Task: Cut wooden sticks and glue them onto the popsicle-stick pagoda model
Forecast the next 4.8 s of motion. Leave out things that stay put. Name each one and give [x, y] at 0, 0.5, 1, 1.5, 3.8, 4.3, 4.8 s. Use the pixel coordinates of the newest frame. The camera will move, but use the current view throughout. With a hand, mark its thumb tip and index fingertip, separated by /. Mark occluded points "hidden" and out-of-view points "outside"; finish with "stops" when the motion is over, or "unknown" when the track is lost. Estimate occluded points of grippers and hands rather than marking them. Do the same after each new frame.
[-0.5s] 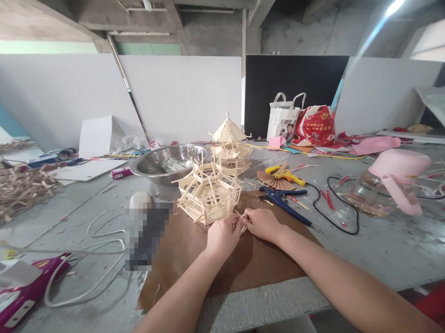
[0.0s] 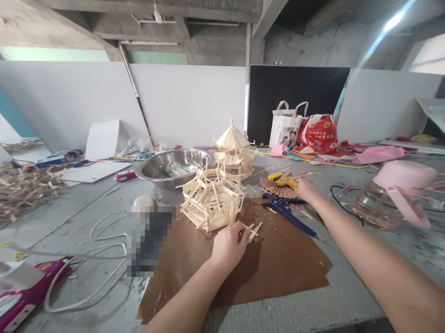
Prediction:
yellow hot glue gun: [285, 180] [286, 182] [299, 162] [268, 161] [235, 182] stops
short wooden stick: [249, 228] [244, 221] [242, 215] [212, 204] [217, 200] stops
left hand: [247, 230]/[246, 238] [243, 227]/[245, 227] [241, 225]/[242, 229] [217, 213]/[220, 211] [218, 213]/[220, 223] stops
right hand: [293, 185]/[294, 185] [292, 190]/[294, 189] [299, 172]/[302, 169] [263, 172]/[263, 170] [235, 191]/[237, 188] stops

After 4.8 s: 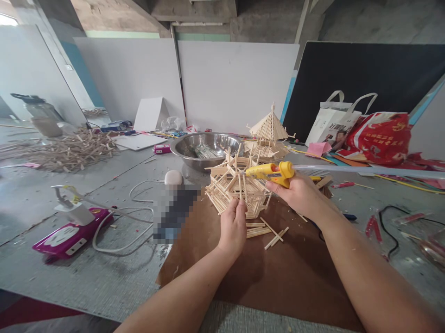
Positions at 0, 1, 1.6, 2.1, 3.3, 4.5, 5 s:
yellow hot glue gun: [274, 172] [277, 171] [274, 183] [275, 184] hidden [278, 172] [277, 172]
right hand: [269, 183]/[269, 179] [273, 184]/[271, 177] [273, 196]/[272, 189] [274, 197]/[275, 194] unknown

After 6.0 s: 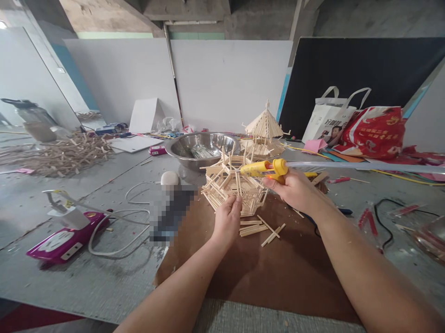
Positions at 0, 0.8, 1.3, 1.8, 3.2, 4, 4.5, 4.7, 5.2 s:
yellow hot glue gun: [268, 169] [267, 170] [267, 169] [267, 169] [270, 167] [268, 169] [271, 167] [274, 165] [280, 162]
left hand: [241, 198]/[237, 212] [242, 197]/[246, 208] [239, 195]/[252, 202] [239, 195]/[250, 205] [239, 193]/[249, 205] [240, 192]/[250, 205] [239, 193]/[252, 206] [243, 200]/[252, 206] [243, 209]/[247, 202]
right hand: [264, 180]/[267, 183] [265, 180]/[265, 180] [265, 180]/[265, 179] [265, 180]/[264, 179] [267, 178]/[267, 177] [266, 178]/[266, 178] [268, 177]/[268, 177] [270, 176]/[272, 179] [276, 173]/[280, 179]

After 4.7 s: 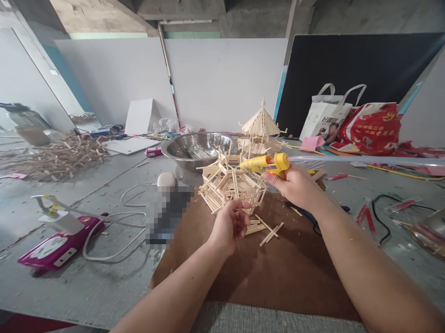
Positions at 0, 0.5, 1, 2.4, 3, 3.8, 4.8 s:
yellow hot glue gun: [269, 165] [275, 161] [287, 153] [317, 138] [315, 139] [293, 153] [269, 165]
short wooden stick: [267, 226] [267, 226] [267, 226] [282, 223] [276, 213] [236, 205] [250, 199]
left hand: [238, 201]/[248, 206] [239, 210]/[243, 202] [246, 214]/[249, 222] [268, 229]/[272, 225] [282, 228]/[281, 227] [242, 206]/[239, 206] [254, 208]/[253, 216]
right hand: [265, 176]/[267, 178] [271, 172]/[275, 178] [285, 157]/[277, 166] [324, 136]/[303, 143] [319, 142]/[302, 144] [289, 161]/[283, 167] [266, 175]/[273, 183]

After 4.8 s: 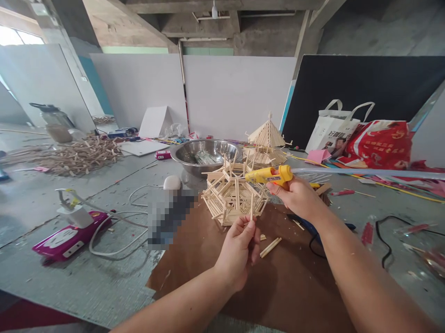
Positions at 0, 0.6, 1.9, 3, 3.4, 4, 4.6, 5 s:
yellow hot glue gun: [273, 176] [270, 177] [273, 176] [271, 187] [272, 187] [275, 182] [279, 175] [275, 176]
short wooden stick: [252, 207] [248, 205] [249, 208] [254, 214] [253, 213] [251, 208] [241, 198] [241, 196]
left hand: [254, 217]/[254, 225] [254, 215]/[257, 228] [256, 218]/[258, 229] [259, 220]/[262, 232] [259, 219]/[261, 232] [257, 218]/[259, 230] [249, 210]/[250, 219] [248, 208]/[249, 217]
right hand: [269, 185]/[275, 193] [267, 185]/[271, 190] [271, 187]/[277, 194] [270, 197]/[275, 201] [272, 196]/[275, 199] [275, 193]/[279, 198] [277, 187]/[281, 194] [273, 187]/[282, 197]

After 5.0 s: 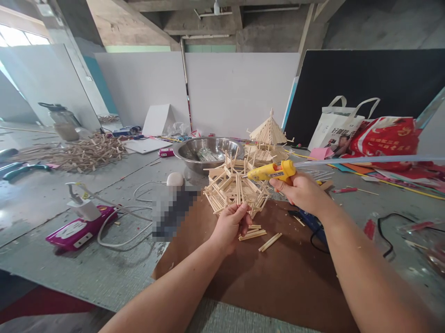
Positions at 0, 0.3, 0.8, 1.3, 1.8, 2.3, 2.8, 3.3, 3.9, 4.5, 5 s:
right hand: [273, 182]/[281, 192] [270, 181]/[279, 191] [270, 181]/[279, 190] [269, 181]/[277, 189] [267, 183]/[270, 187] [266, 183]/[268, 189] [266, 183]/[269, 188] [265, 183]/[270, 190] [266, 182]/[269, 191] [268, 182]/[273, 190] [269, 181]/[273, 189]

